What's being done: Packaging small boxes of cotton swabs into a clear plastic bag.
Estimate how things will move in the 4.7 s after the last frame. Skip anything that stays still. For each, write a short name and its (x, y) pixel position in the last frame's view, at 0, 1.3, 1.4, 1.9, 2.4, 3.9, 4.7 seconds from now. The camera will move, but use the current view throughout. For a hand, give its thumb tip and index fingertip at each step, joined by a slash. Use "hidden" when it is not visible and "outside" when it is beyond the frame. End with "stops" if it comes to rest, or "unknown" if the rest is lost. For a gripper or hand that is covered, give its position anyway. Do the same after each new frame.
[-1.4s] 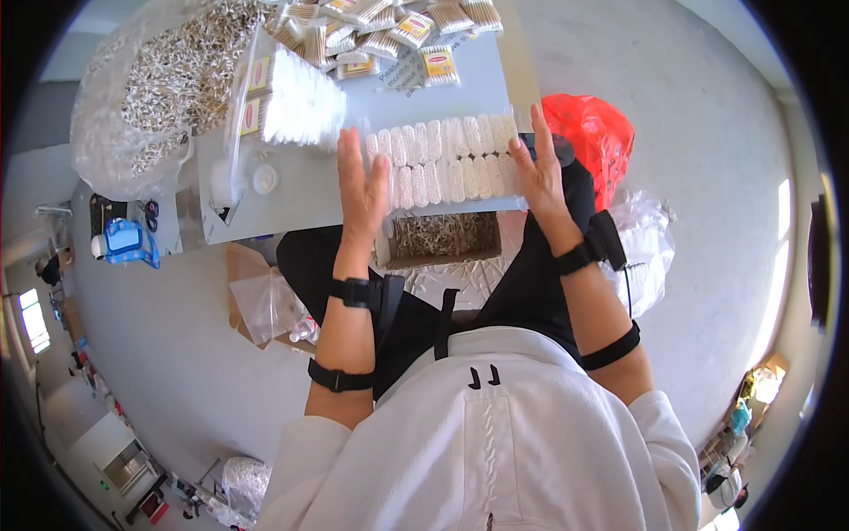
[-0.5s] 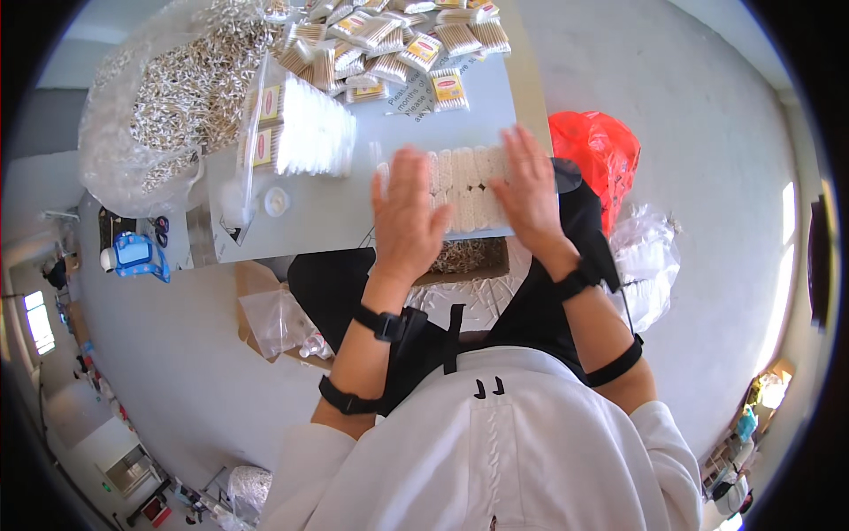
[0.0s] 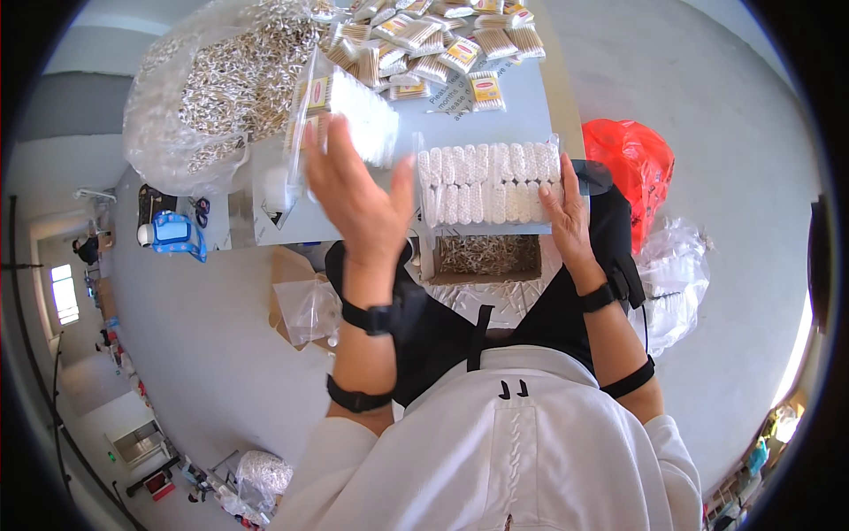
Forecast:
clear plastic bag of cotton swab packs: (488, 183) (477, 220) (477, 216) (474, 207) stops
clear plastic bag of cotton swab packs: (353, 113) (456, 126) (464, 123) stops
left hand: (412, 158)/(337, 116) (404, 142)/(404, 133) (419, 137)/(417, 124) (403, 191)/(396, 176) (403, 141)/(415, 134) (404, 156)/(394, 131) (398, 186)/(401, 177)
right hand: (541, 188)/(563, 156) (530, 215)/(539, 177) (531, 211)/(545, 175) (528, 195)/(546, 158) (515, 125)/(523, 85) (549, 153)/(565, 125) (546, 179)/(552, 162)

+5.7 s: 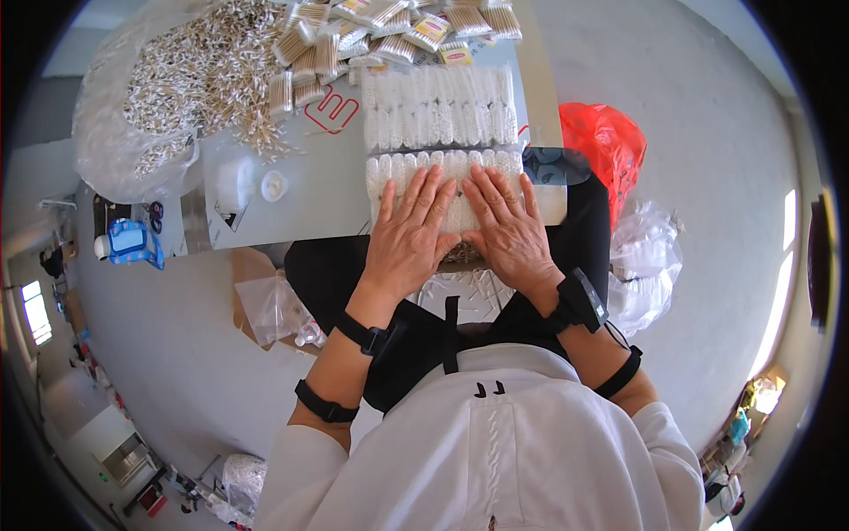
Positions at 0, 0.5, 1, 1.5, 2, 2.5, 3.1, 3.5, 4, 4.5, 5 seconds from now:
left hand: (456, 233)/(451, 180) (440, 244)/(420, 187) (414, 242)/(390, 196) unknown
right hand: (467, 233)/(469, 179) (521, 224)/(534, 186) (525, 197)/(522, 177) (514, 199)/(510, 178) (504, 195)/(496, 176) (493, 193)/(485, 175) (480, 194)/(474, 172) (471, 198)/(462, 176) (459, 196)/(450, 174) (448, 197)/(439, 173) (437, 201)/(429, 175)

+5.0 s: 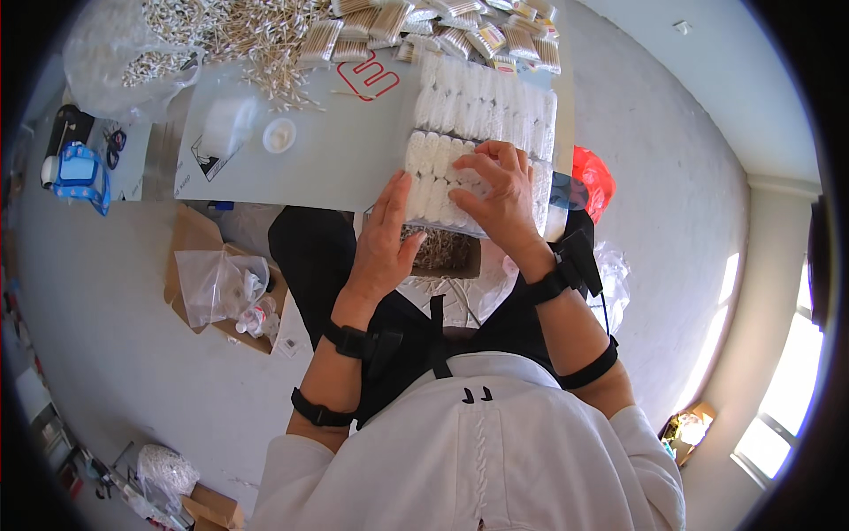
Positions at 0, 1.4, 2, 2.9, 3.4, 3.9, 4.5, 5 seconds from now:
left hand: (415, 235)/(407, 176) (415, 234)/(401, 178) (416, 233)/(402, 177) (406, 219)/(389, 177) (403, 187)/(388, 159) (397, 187)/(381, 161) unknown
right hand: (462, 198)/(461, 170) (442, 195)/(443, 164) (440, 194)/(438, 164) (501, 205)/(508, 177) (534, 220)/(542, 194) (524, 215)/(531, 188) (516, 211)/(521, 188) (509, 210)/(512, 187)

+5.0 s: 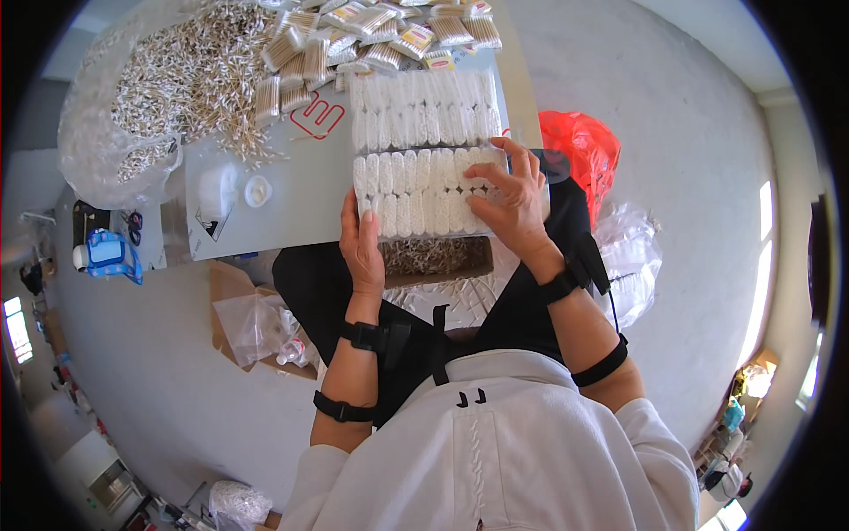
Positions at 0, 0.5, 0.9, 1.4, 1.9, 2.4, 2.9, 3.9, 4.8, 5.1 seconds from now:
right hand: (477, 203)/(472, 179) (465, 201)/(459, 178) (456, 201)/(448, 177) (443, 202)/(435, 178) (433, 200)/(426, 179) unknown

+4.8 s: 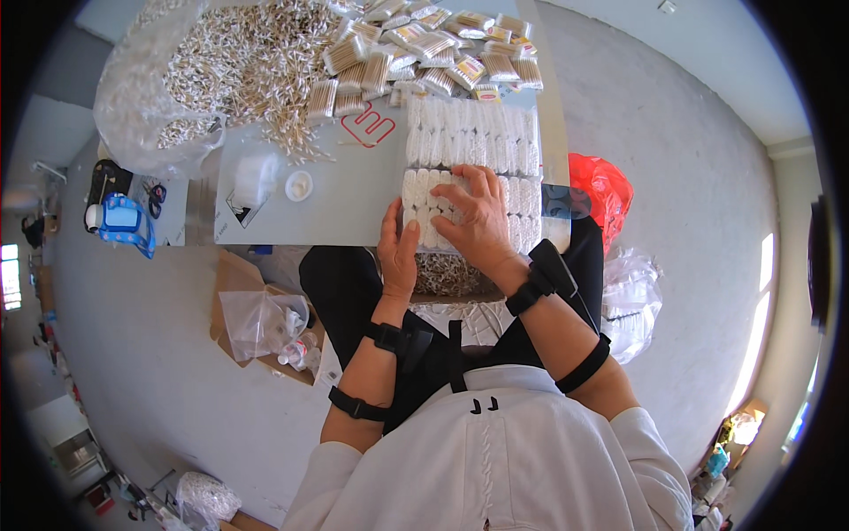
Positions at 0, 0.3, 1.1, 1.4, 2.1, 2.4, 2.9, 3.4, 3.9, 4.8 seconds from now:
clear plastic bag of cotton swab packs: (471, 212) (471, 213) (470, 212) (470, 212) (465, 211) (475, 212) (570, 214) stops
clear plastic bag of cotton swab packs: (472, 135) (472, 135) (472, 135) (472, 135) (472, 135) (472, 135) (472, 135) (452, 136) (462, 138) (427, 140)
right hand: (443, 218)/(441, 195) (442, 217)/(440, 194) (441, 217)/(438, 194) (440, 216)/(436, 193) (514, 228)/(518, 212) (527, 228)/(519, 216) (606, 216)/(581, 186) (590, 219)/(586, 181) (583, 160)/(558, 148) (608, 171)/(592, 145)

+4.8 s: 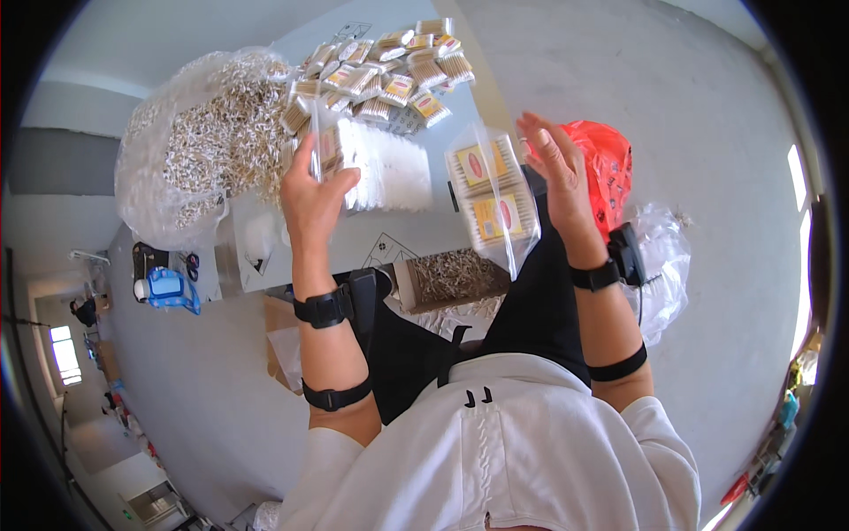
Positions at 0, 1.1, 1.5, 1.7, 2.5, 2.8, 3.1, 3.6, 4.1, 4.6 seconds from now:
clear plastic bag of cotton swab packs: (494, 195) (563, 197) (556, 197) (555, 198) (521, 197) (510, 182) (497, 192) (490, 188) (480, 182) (480, 182)
clear plastic bag of cotton swab packs: (373, 166) (384, 179) (384, 179) (384, 179) (368, 185) (358, 176) (331, 177) (506, 156) (617, 290) (646, 261)
left hand: (360, 171)/(323, 134) (381, 186)/(329, 136) (381, 186)/(328, 136) (380, 185)/(328, 137) (349, 192)/(303, 147) (316, 190)/(282, 166) (281, 209)/(270, 188) (455, 194)/(449, 162) (594, 271)/(596, 239) (574, 236)/(573, 225)
right hand: (528, 138)/(522, 116) (628, 210)/(619, 157) (610, 202)/(609, 160) (607, 203)/(606, 161) (577, 196)/(571, 160) (564, 208)/(567, 173) (540, 222)/(539, 204) (548, 234)/(508, 216) (640, 299)/(626, 288) (652, 275)/(647, 264)

